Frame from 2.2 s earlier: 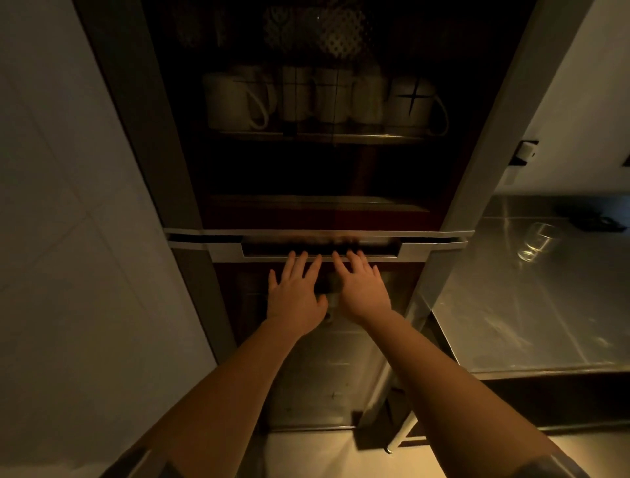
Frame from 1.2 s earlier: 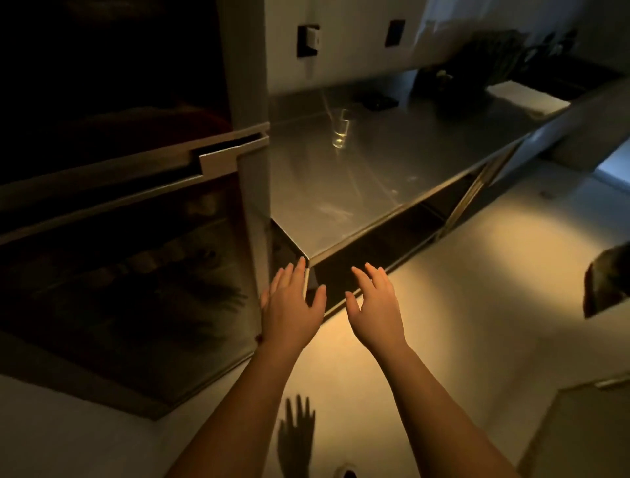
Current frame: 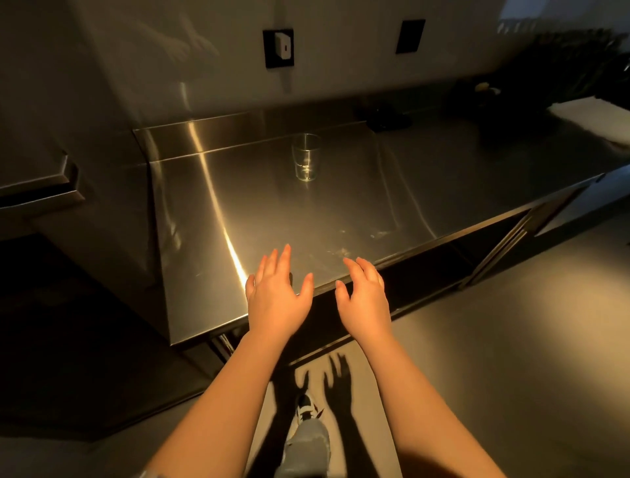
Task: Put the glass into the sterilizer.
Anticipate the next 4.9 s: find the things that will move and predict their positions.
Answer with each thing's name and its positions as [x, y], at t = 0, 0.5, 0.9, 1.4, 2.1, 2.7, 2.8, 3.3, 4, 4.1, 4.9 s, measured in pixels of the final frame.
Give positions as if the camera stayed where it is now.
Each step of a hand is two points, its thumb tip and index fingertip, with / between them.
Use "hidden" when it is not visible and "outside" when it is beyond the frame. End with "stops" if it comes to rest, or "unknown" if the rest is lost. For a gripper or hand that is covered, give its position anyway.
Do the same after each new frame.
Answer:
clear drinking glass: [306, 158] [306, 158] [306, 158] [308, 156] [292, 150] [220, 188] [199, 202] [51, 349] outside outside outside
left hand: [308, 271]/[285, 243] [304, 186]/[282, 171] [310, 169]/[282, 159] [321, 157]/[302, 138] [314, 148]/[284, 140] [251, 189]/[210, 173] [235, 199]/[187, 187] [116, 336]/outside outside outside outside
right hand: [339, 278]/[346, 254] [324, 183]/[327, 168] [324, 170]/[331, 157] [305, 157]/[316, 147] [295, 155]/[296, 132] [237, 193]/[220, 162] [221, 207]/[197, 175] [92, 369]/[37, 315] outside outside outside

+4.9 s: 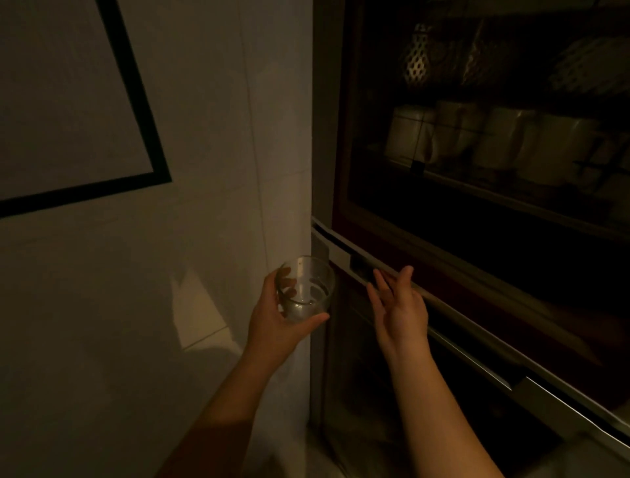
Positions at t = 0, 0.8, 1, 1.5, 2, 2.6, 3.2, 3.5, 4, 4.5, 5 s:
clear drinking glass: [305, 288] [240, 317] [196, 372] outside hidden hidden hidden hidden hidden hidden hidden
red-trimmed glass sterilizer door: [492, 128] [446, 123] [438, 130] [422, 134] [524, 152] hidden outside stops
left hand: [328, 318]/[292, 270] [272, 352]/[224, 298] [233, 409]/[172, 348] outside unknown
right hand: [399, 268]/[401, 271] [397, 290]/[379, 292] [371, 318]/[361, 315] outside outside unknown

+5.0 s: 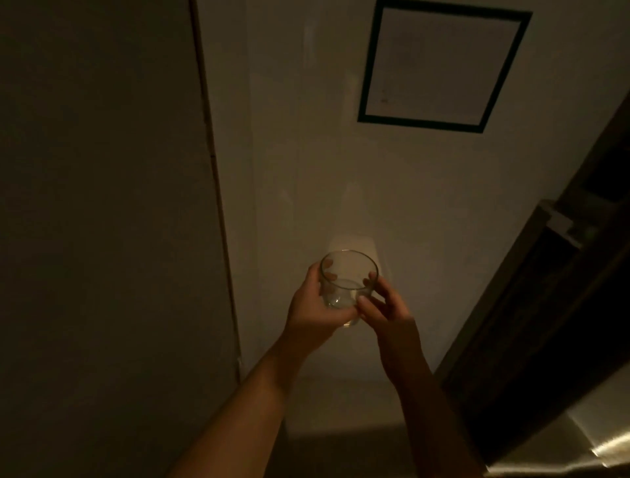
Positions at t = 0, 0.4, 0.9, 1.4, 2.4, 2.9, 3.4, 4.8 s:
clear drinking glass: [348, 279] [399, 248] [452, 254] [510, 270] [563, 213] outside outside outside
left hand: [361, 309]/[338, 265] [411, 271]/[389, 234] [459, 280]/[446, 241] [506, 298]/[516, 261] [554, 240]/[579, 213] outside outside outside
right hand: [355, 299]/[369, 274] [405, 268]/[415, 249] [455, 275]/[474, 261] [503, 288]/[533, 287] [553, 227]/[586, 219] outside outside outside

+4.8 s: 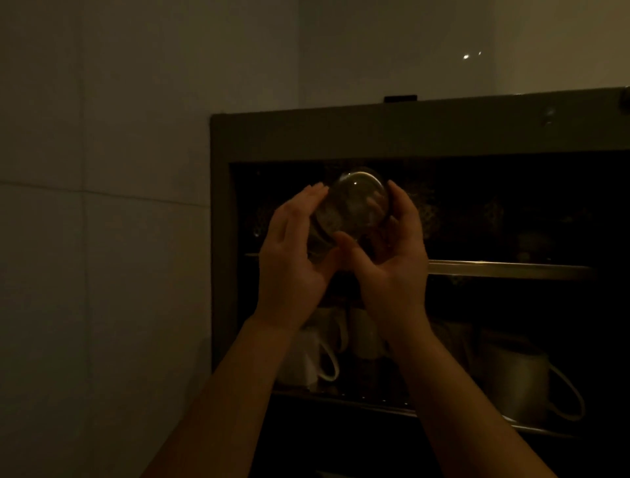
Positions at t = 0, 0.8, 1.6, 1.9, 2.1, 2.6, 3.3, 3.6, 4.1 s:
clear drinking glass: [350, 205] [313, 210] [301, 214] [299, 215] [300, 215] [302, 225] stops
left hand: [348, 237]/[321, 188] [314, 226]/[289, 199] [325, 280]/[293, 222] [322, 288]/[292, 222] [320, 285]/[288, 222] [317, 298]/[279, 242] [336, 399]/[283, 332] outside/[286, 425] outside
right hand: [338, 233]/[387, 184] [296, 213]/[313, 193] [306, 246]/[310, 224] [299, 252]/[300, 228] [298, 251]/[301, 224] [314, 269]/[321, 241] [353, 375]/[354, 325] outside/[372, 416] outside

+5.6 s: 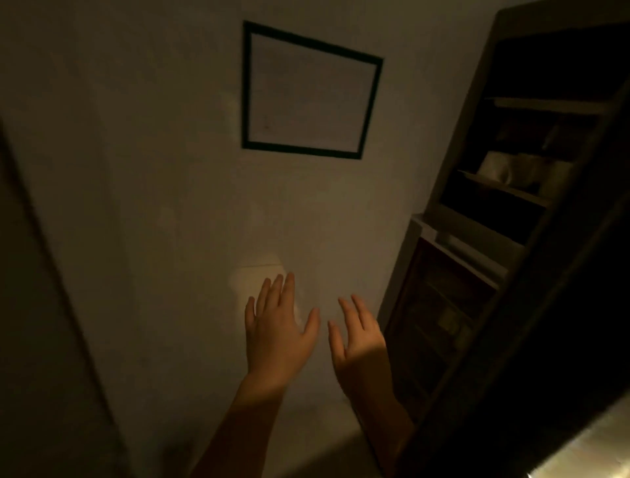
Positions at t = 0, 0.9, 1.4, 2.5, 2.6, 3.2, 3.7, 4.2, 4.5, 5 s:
red-trimmed glass sterilizer door: [561, 325] [561, 325] [561, 325] [550, 152] [528, 152] [476, 155] [476, 152] [496, 155] [516, 160] [565, 160]
left hand: [316, 303]/[288, 268] outside unknown
right hand: [331, 321]/[339, 304] outside outside [414, 375]/[441, 303] [399, 352]/[421, 286] [369, 261]/[383, 218] [376, 240]/[391, 202] [391, 229]/[406, 195] [400, 222]/[416, 194] [437, 224]/[457, 199]

